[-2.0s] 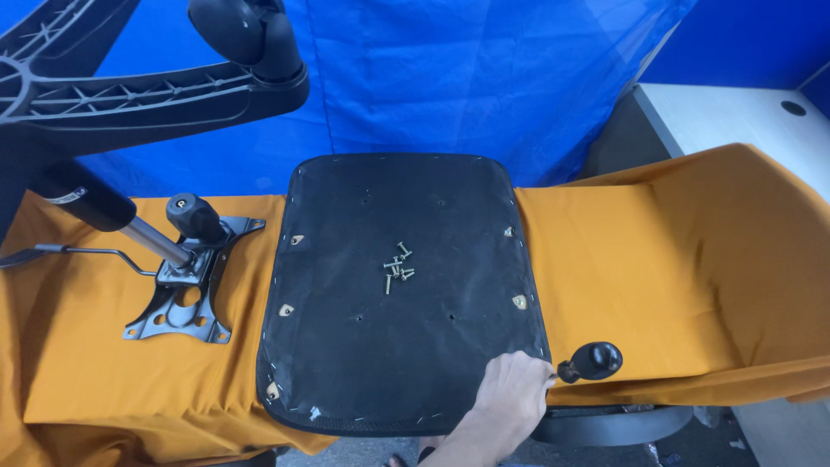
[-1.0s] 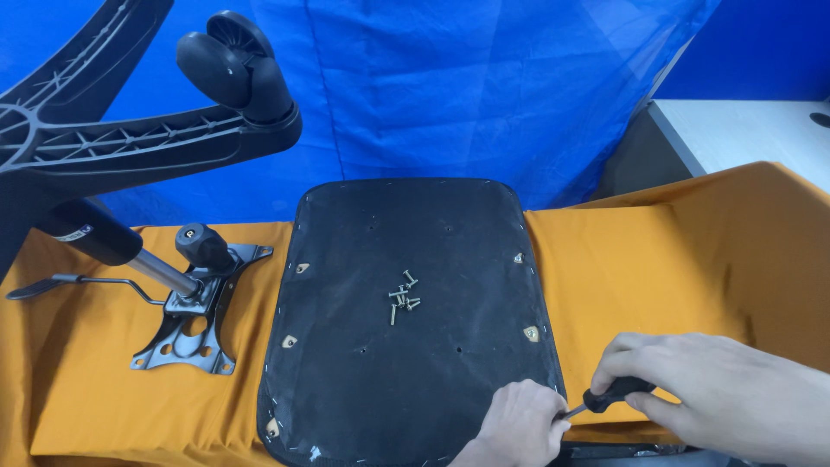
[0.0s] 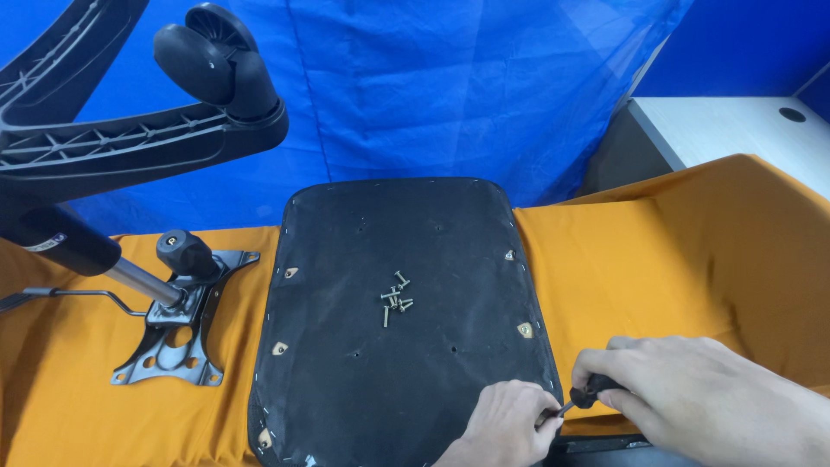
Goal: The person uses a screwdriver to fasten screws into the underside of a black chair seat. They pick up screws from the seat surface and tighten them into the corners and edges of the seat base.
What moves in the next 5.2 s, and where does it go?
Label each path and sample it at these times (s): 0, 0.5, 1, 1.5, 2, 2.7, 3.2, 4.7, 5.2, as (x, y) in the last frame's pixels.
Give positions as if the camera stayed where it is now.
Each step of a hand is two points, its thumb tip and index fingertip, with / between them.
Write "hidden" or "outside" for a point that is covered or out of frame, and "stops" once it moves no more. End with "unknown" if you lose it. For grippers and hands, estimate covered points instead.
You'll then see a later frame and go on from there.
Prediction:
black-handled screwdriver: (586, 396) (587, 397) (571, 395) (573, 401) (597, 422) (593, 441) (598, 419) (597, 425) (587, 420)
small metal screw: hidden hidden hidden hidden (541, 439) (547, 459) (551, 450) (546, 450) (549, 461)
left hand: (556, 423)/(551, 416) (556, 417)/(554, 413) (552, 419)/(546, 415) (558, 420)/(554, 424) (520, 460)/(499, 375) outside/(453, 379) outside/(457, 377) outside/(456, 379) outside/(459, 380)
right hand: (606, 399)/(594, 393) (591, 394)/(580, 379) (577, 390)/(578, 387) (568, 398)/(562, 374) (618, 407)/(614, 402) (593, 430)/(606, 415) (603, 400)/(616, 380) (602, 397)/(610, 393) (593, 360)/(560, 342)

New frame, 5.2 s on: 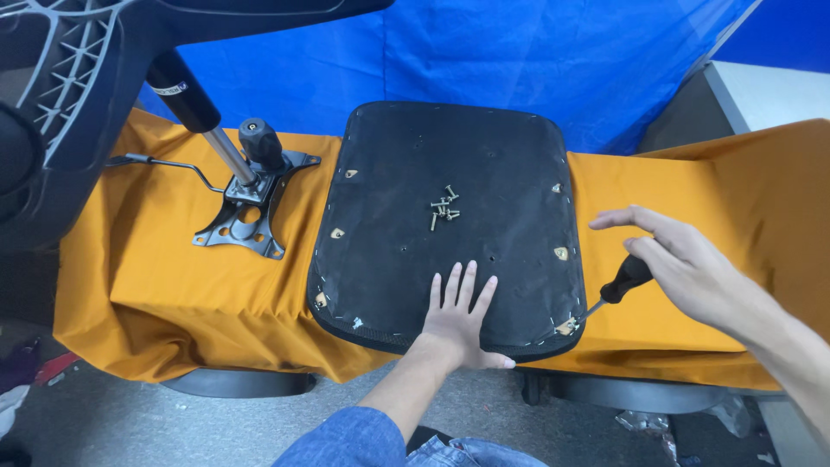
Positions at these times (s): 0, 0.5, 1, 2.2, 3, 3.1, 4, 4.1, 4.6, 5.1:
black-handled screwdriver: (613, 291) (615, 287) (612, 295) (611, 300) (595, 287) (598, 285) (605, 284) (604, 285) (608, 305) (612, 300)
left hand: (511, 369)/(491, 277) (513, 365)/(490, 273) (508, 364)/(490, 272) (504, 364)/(487, 273) stops
right hand: (629, 236)/(599, 226) (634, 252)/(618, 235) (625, 274)/(633, 273) (622, 265)/(643, 282) (639, 186)/(589, 234) (651, 185)/(607, 237) (612, 254)/(631, 256) (607, 247)/(636, 261) (612, 304)/(673, 307) (610, 280)/(629, 283)

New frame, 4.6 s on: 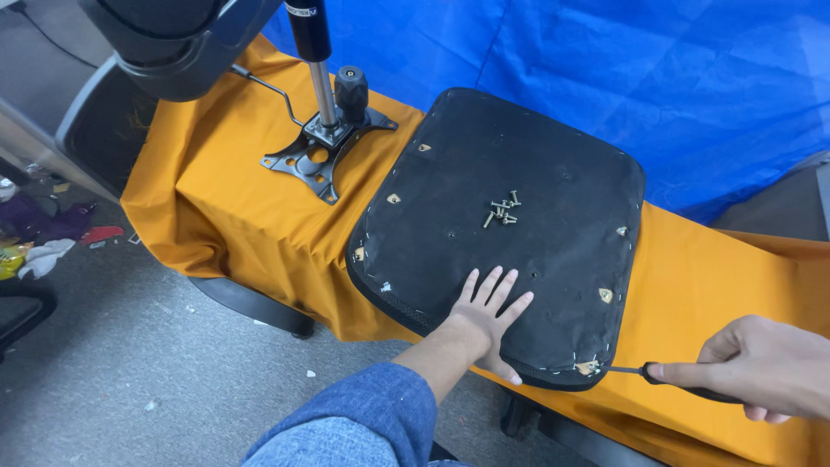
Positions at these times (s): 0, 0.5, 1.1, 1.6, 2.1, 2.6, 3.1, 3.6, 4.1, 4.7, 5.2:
black-handled screwdriver: (654, 374) (662, 370) (661, 359) (660, 360) (655, 356) (655, 359) (663, 359) (666, 368) (663, 368) (652, 368) (657, 370)
right hand: (660, 374)/(728, 402) (669, 349)/(686, 360) (692, 355)/(696, 347) (691, 336)/(699, 349) (665, 353)/(708, 339) (669, 327)/(710, 370) (726, 305)/(705, 331) (709, 319)/(716, 356) (677, 337)/(718, 369) (667, 378)/(680, 372) (655, 315)/(671, 355)

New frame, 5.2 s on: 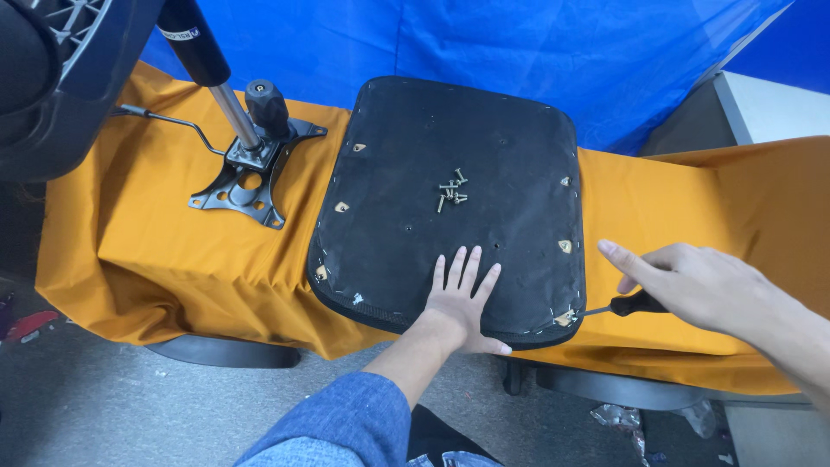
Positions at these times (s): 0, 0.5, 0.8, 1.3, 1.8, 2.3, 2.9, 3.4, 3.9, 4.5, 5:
right hand: (610, 256)/(632, 287) (672, 209)/(652, 250) (672, 216)/(650, 238) (692, 254)/(688, 242) (695, 226)/(665, 235) (647, 275)/(645, 267) (634, 269)/(656, 290) (645, 294)/(634, 279) (618, 265)/(650, 295) (619, 262)/(650, 289) (633, 271)/(642, 280)

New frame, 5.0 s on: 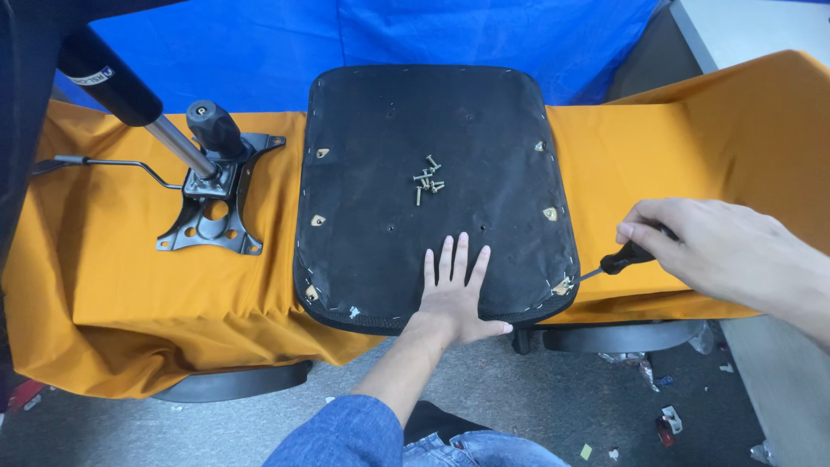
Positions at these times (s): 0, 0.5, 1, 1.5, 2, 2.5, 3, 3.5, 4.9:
right hand: (632, 235)/(640, 240) (621, 247)/(652, 256) (592, 203)/(584, 209) (671, 194)/(633, 227) (622, 216)/(615, 219) (627, 223)/(631, 228) (620, 202)/(671, 264) (656, 168)/(620, 206) (630, 223)/(680, 245)

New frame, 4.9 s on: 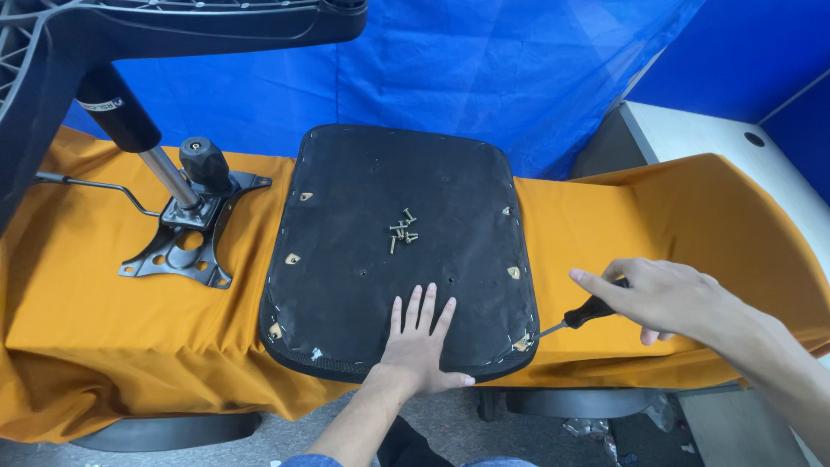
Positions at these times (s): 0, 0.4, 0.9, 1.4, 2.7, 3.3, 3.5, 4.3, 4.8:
right hand: (584, 285)/(628, 309) (604, 323)/(592, 292) (563, 297)/(613, 337) (578, 287)/(592, 296) (572, 285)/(592, 294) (588, 300)/(588, 289) (585, 306)/(579, 288) (602, 331)/(599, 295) (588, 305)/(609, 317)

